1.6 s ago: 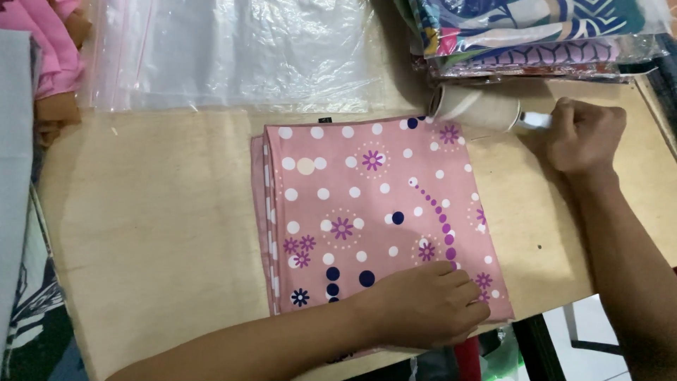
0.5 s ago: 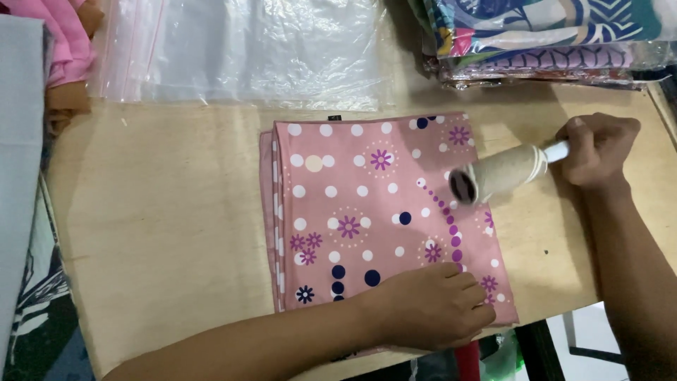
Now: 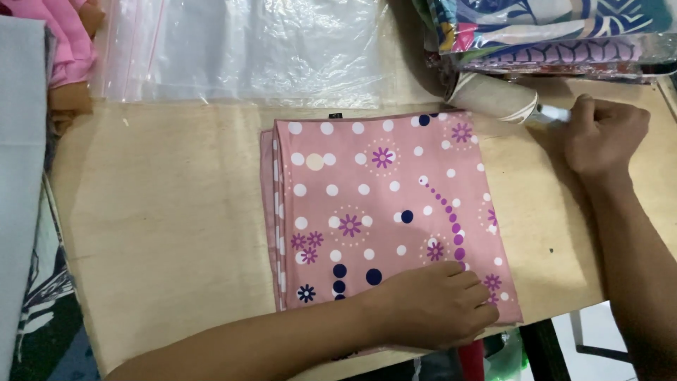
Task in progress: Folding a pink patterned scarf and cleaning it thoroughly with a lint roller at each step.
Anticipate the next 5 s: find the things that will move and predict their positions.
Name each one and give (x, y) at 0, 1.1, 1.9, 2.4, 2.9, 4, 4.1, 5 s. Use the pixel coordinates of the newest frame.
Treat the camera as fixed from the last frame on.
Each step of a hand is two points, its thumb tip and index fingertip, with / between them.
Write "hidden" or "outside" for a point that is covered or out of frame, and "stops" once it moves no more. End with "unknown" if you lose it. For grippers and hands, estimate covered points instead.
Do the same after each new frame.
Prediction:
pink patterned scarf: (389, 231) (389, 231) (392, 230) (392, 232) (389, 241) (461, 145) (499, 139) (395, 245)
lint roller: (514, 104) (404, 60) (358, 62) stops
left hand: (480, 320)/(470, 318) (448, 234)/(470, 208) (291, 152)/(297, 127) (302, 166)/(290, 140) (299, 151)/(288, 140) (248, 46)/(209, 15) (210, 101)/(176, 49) outside/(336, 373)
right hand: (588, 99)/(596, 137) (470, 99)/(474, 128) (428, 136)/(440, 118) (436, 158)/(466, 145) (466, 147)/(477, 145) outside outside (519, 348)/(509, 339)

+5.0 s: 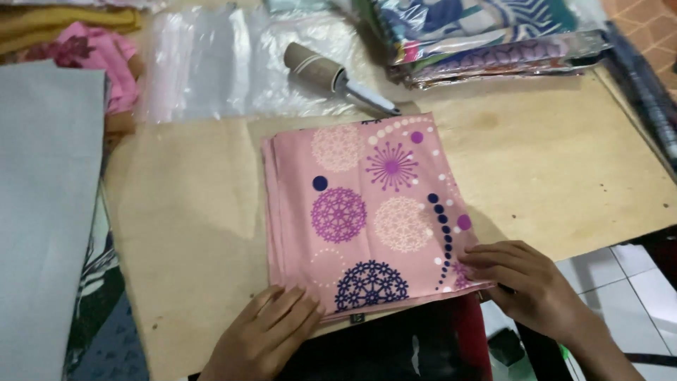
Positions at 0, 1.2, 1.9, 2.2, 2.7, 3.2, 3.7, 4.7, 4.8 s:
lint roller: (333, 77) (340, 212) (348, 228) (353, 276) (341, 210) (356, 264) (383, 210) (388, 228) (385, 230)
left hand: (306, 327)/(321, 308) (300, 154)/(305, 128) (294, 148)/(302, 120) (296, 151)/(299, 121) (299, 153)/(301, 122) (297, 152)/(301, 123) (279, 124)/(275, 89) (351, 160)/(353, 155) (351, 165)/(356, 152)
right hand: (475, 281)/(466, 274) (373, 215)/(370, 190) (380, 222)/(383, 210) (381, 254)/(381, 240) (372, 218)/(382, 202) (384, 245)/(389, 226) (417, 232)/(418, 209) (428, 199)/(451, 235) (422, 205)/(433, 232)

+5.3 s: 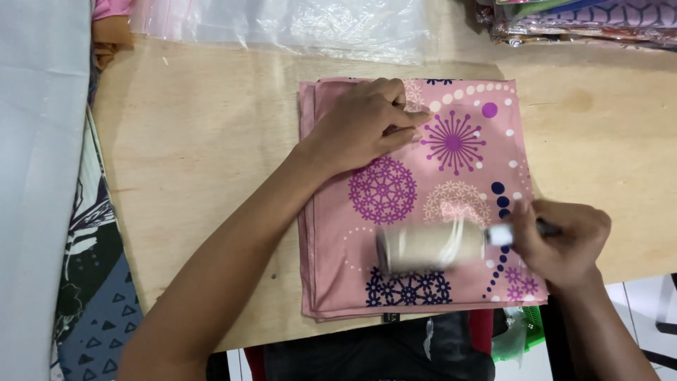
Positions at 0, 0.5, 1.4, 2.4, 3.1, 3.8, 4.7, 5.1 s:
lint roller: (459, 242) (459, 226) (511, 220) (507, 209) (518, 245) (543, 269) (540, 222) (543, 264)
left hand: (416, 133)/(419, 119) (419, 132)/(423, 118) (417, 137)/(427, 118) (492, 133)/(494, 119) (488, 128)/(487, 117) (484, 132)/(494, 114) stops
right hand: (518, 200)/(513, 240) (517, 197)/(526, 242) (585, 195)/(598, 248) (578, 196)/(568, 206) (588, 190)/(583, 227) (607, 203)/(599, 228) (613, 191)/(625, 235) (611, 198)/(609, 230)

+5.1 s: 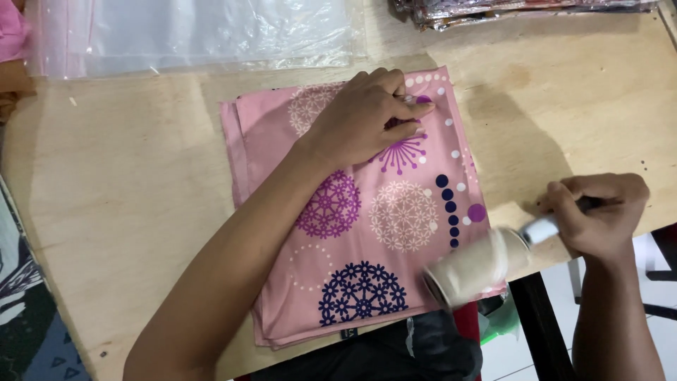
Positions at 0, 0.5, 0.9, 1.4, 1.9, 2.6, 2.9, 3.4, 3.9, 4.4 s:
lint roller: (499, 255) (492, 187) (488, 215) (497, 211) (496, 251) (502, 257) (501, 258) (486, 223) (489, 224) (542, 174)
left hand: (420, 128)/(427, 109) (420, 129)/(425, 109) (417, 130)/(427, 109) (418, 129)/(425, 107) (417, 131)/(425, 108) (418, 130)/(431, 105) (419, 131)/(432, 105) (423, 132)/(432, 106) (418, 129)/(432, 105) (418, 27)/outside
right hand: (556, 179)/(558, 213) (566, 160)/(568, 193) (557, 173)/(565, 216) (572, 163)/(577, 205) (552, 180)/(551, 212) (562, 179)/(548, 212) (560, 180)/(558, 221) (559, 181)/(562, 219) (568, 173)/(548, 203) (603, 158)/(583, 190)

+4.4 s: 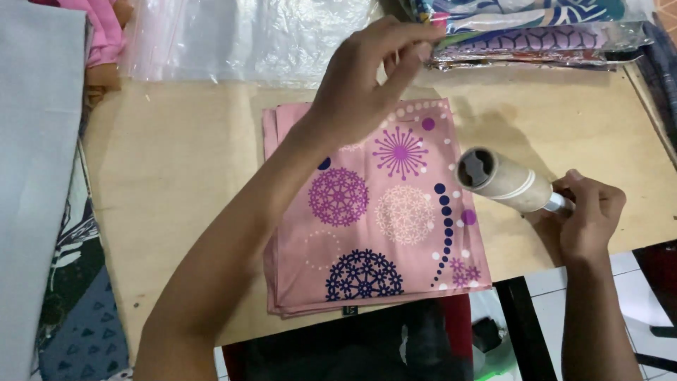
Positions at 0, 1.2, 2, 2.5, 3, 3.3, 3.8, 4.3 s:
lint roller: (523, 188) (448, 136) (351, 93) (350, 137) (341, 100) (335, 92) (364, 132) (340, 105)
left hand: (422, 55)/(439, 32) (445, 281)/(458, 264) (448, 287)/(454, 274) (447, 278)/(456, 272) (451, 277)/(457, 273) (454, 274)/(453, 272) (453, 284)/(463, 275) (454, 286)/(464, 279)
right hand: (570, 176)/(555, 202) (485, 93)/(486, 119) (398, 65)/(408, 99) (379, 88)/(394, 114) (387, 71)/(400, 102) (384, 71)/(394, 100) (394, 83)/(395, 104) (387, 75)/(399, 105)

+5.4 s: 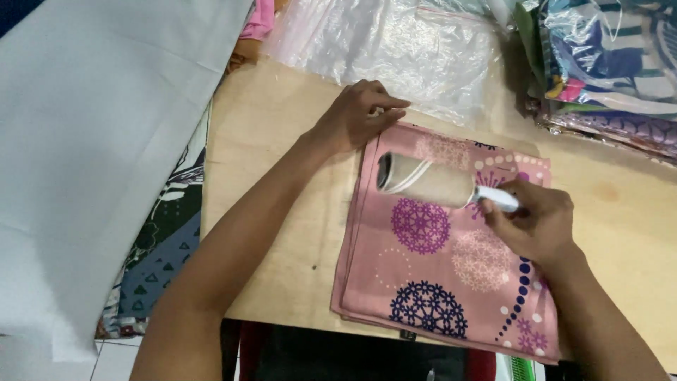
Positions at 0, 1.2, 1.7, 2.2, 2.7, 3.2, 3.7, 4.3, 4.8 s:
lint roller: (451, 187) (427, 198) (420, 257) (437, 347) (488, 215) (521, 218) (451, 148) (467, 183) (462, 127)
left hand: (401, 113)/(408, 105) (396, 127)/(401, 117) (401, 122)/(406, 117) (403, 125)/(407, 119) (405, 126)/(407, 117) (399, 47)/(412, 50) (502, 330)/(485, 320) (504, 332)/(497, 330) (500, 334)/(496, 328)
right hand: (485, 205)/(488, 197) (454, 220)/(472, 211) (455, 260)/(469, 244) (492, 326)/(492, 321) (552, 226)/(544, 267) (591, 218)/(555, 247) (508, 126)/(517, 159) (524, 142)/(512, 154) (527, 123)/(525, 155)

